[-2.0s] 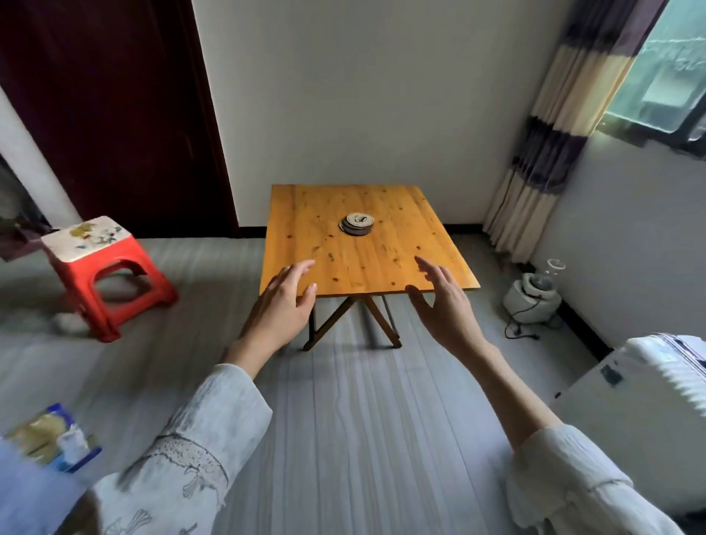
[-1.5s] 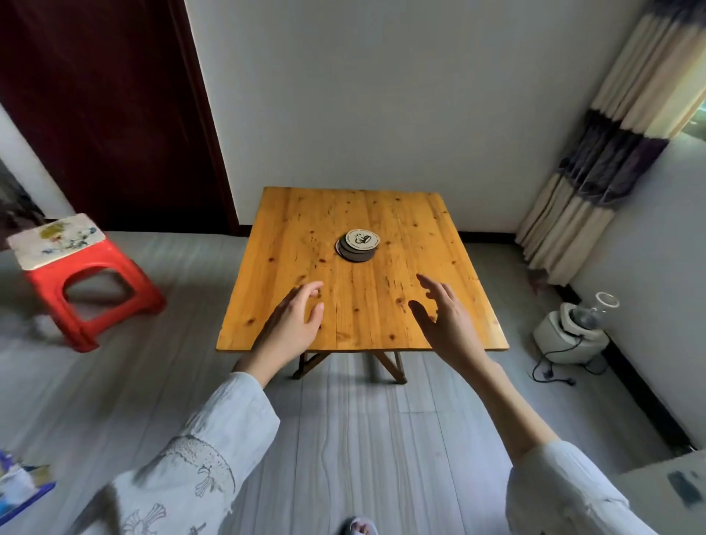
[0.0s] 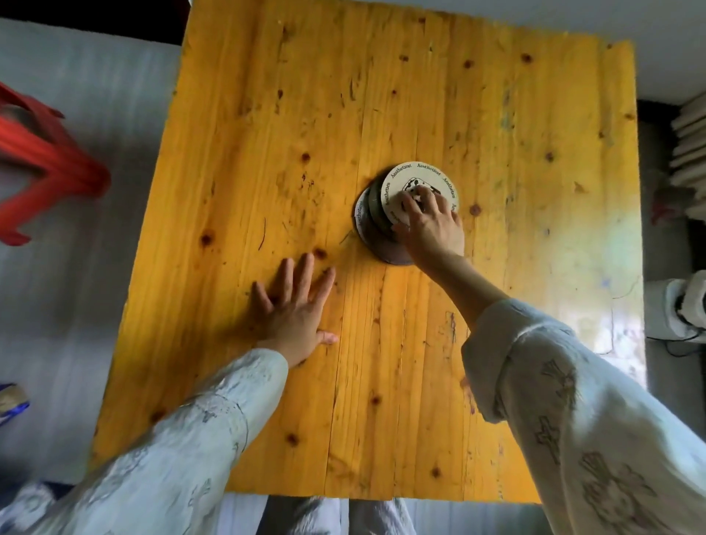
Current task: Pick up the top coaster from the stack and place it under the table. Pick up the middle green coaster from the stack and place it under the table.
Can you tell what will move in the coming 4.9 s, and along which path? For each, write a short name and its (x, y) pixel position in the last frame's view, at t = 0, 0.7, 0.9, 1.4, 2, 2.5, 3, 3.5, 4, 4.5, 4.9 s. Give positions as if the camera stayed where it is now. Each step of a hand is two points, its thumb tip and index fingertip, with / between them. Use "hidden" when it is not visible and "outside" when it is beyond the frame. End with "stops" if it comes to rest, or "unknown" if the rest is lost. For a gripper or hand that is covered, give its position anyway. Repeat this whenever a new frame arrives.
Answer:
cream coaster with spotted mug print: (419, 194) (406, 332) (409, 364) (408, 376) (397, 423) (393, 446) (395, 454) stops
left hand: (338, 334)/(331, 264) (335, 329)/(329, 268) (341, 349)/(355, 309) (375, 377)/(402, 330) (354, 464)/(363, 410) (353, 488)/(363, 432) (369, 485)/(363, 432) outside/(574, 493) outside outside outside
right hand: (396, 226)/(405, 191) (413, 382)/(407, 359) (426, 416)/(412, 394) (454, 392)/(448, 374) (445, 409)/(437, 386) (440, 439)/(433, 420) (458, 460)/(454, 431) outside outside outside outside

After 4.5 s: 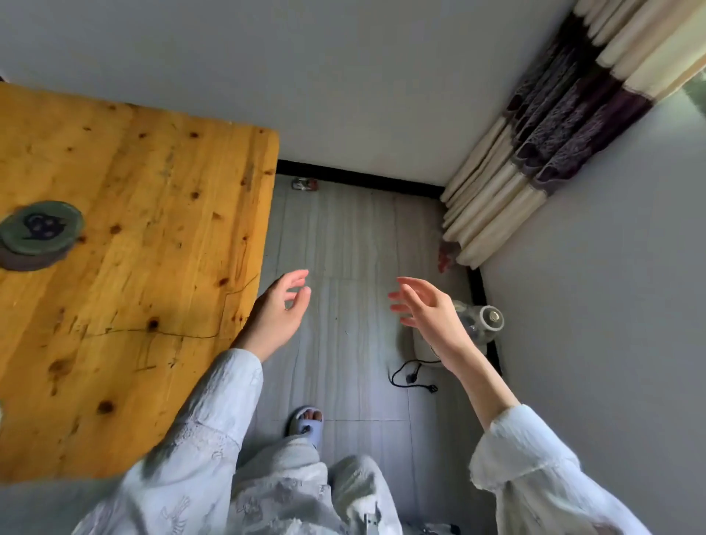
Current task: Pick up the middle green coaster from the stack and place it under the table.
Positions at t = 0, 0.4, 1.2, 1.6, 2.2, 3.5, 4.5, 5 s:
green coaster with teapot print: (41, 227) (41, 227) (41, 227) (39, 227) (56, 233) (207, 268) (236, 274) (244, 281)
left hand: (306, 285)/(308, 270) (267, 254)/(262, 243) (131, 303)/(89, 300) (119, 302)/(23, 297) (117, 304)/(24, 298) (201, 280)/(167, 262) (230, 283)/(201, 266) (206, 275)/(177, 272)
right hand: (401, 287)/(392, 280) (334, 207)/(325, 210) (133, 226)/(135, 233) (65, 240)/(40, 228) (91, 231)/(52, 234) (206, 230)/(195, 241) (236, 232)/(230, 246) (211, 216)/(201, 225)

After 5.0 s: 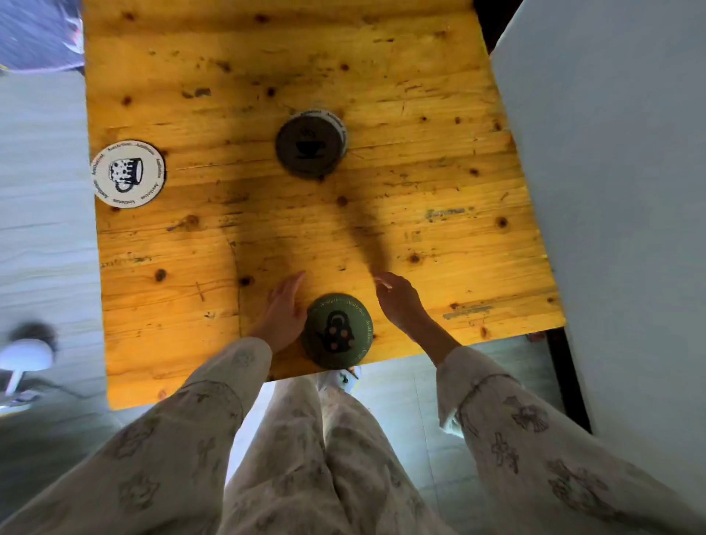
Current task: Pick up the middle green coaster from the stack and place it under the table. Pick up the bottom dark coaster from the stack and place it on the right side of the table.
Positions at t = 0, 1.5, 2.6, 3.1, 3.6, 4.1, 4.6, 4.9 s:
dark brown coaster with steaming cup print: (309, 146) (375, 164) (417, 134) (454, 124) (466, 121) (469, 117) (470, 110) (470, 110)
left hand: (305, 303)/(304, 269) (312, 205)/(308, 170) (418, 151)/(407, 115) (445, 142)/(445, 103) (451, 138)/(457, 100) (454, 140)/(454, 102) (388, 205)/(372, 186) (294, 266)/(282, 246)
right hand: (381, 279)/(372, 268) (416, 173)/(405, 161) (459, 198)/(484, 130) (474, 201)/(493, 137) (475, 202)/(493, 139) (475, 203)/(493, 141) (438, 195)/(443, 170) (349, 242)/(349, 217)

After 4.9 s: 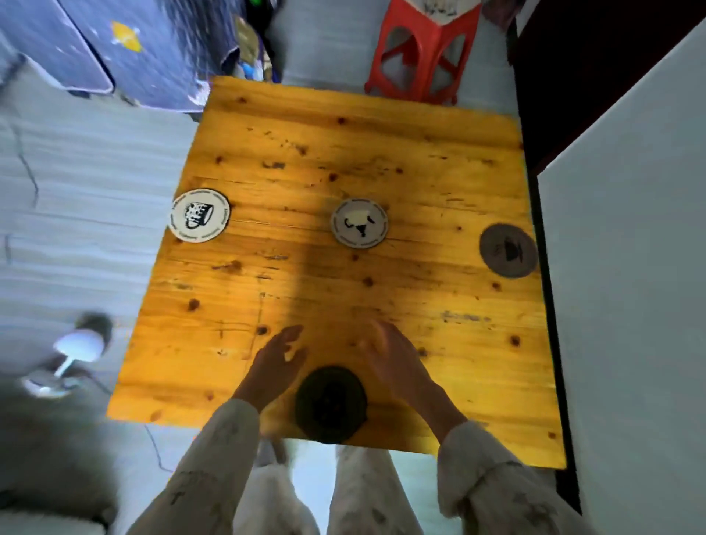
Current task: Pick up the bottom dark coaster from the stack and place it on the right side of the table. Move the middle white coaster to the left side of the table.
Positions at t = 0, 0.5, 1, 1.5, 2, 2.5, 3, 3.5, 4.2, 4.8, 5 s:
white coaster with kettle print: (360, 223) (360, 223) (360, 223) (360, 223) (360, 223) (360, 223) (360, 223) (360, 223) (357, 219) (355, 152) (358, 146)
left hand: (306, 348)/(302, 326) (102, 376)/(110, 353) outside/(1, 273) outside outside outside outside (329, 89)/(361, 96) (338, 129)/(382, 132) (341, 116)/(378, 111) (347, 109)/(384, 100)
right hand: (361, 341)/(369, 316) (176, 359)/(192, 332) (68, 269)/(94, 249) (37, 148)/(64, 138) outside outside (286, 4)/(305, 16) (337, 137)/(351, 155) (367, 199)/(381, 231) (355, 143)/(373, 169) (356, 144)/(370, 167)

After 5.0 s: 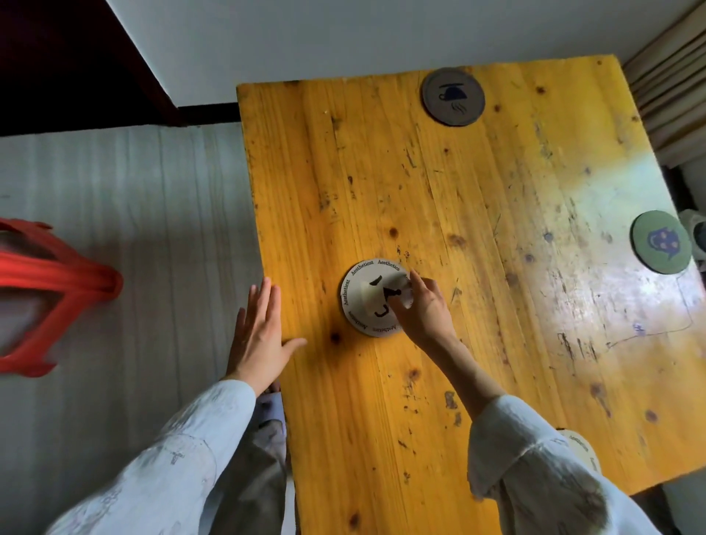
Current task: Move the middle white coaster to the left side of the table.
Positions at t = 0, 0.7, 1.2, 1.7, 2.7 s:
white coaster with kettle print: (376, 297) (335, 280) (309, 276) (303, 273) (303, 273)
left hand: (307, 337)/(275, 280) (289, 336)/(271, 280) (288, 336)/(268, 279) (287, 337)/(262, 277) (338, 401)/(352, 328)
right hand: (391, 296)/(410, 269) (351, 275)/(366, 261) (330, 272)/(343, 259) (322, 273)/(337, 255) (388, 368)/(416, 312)

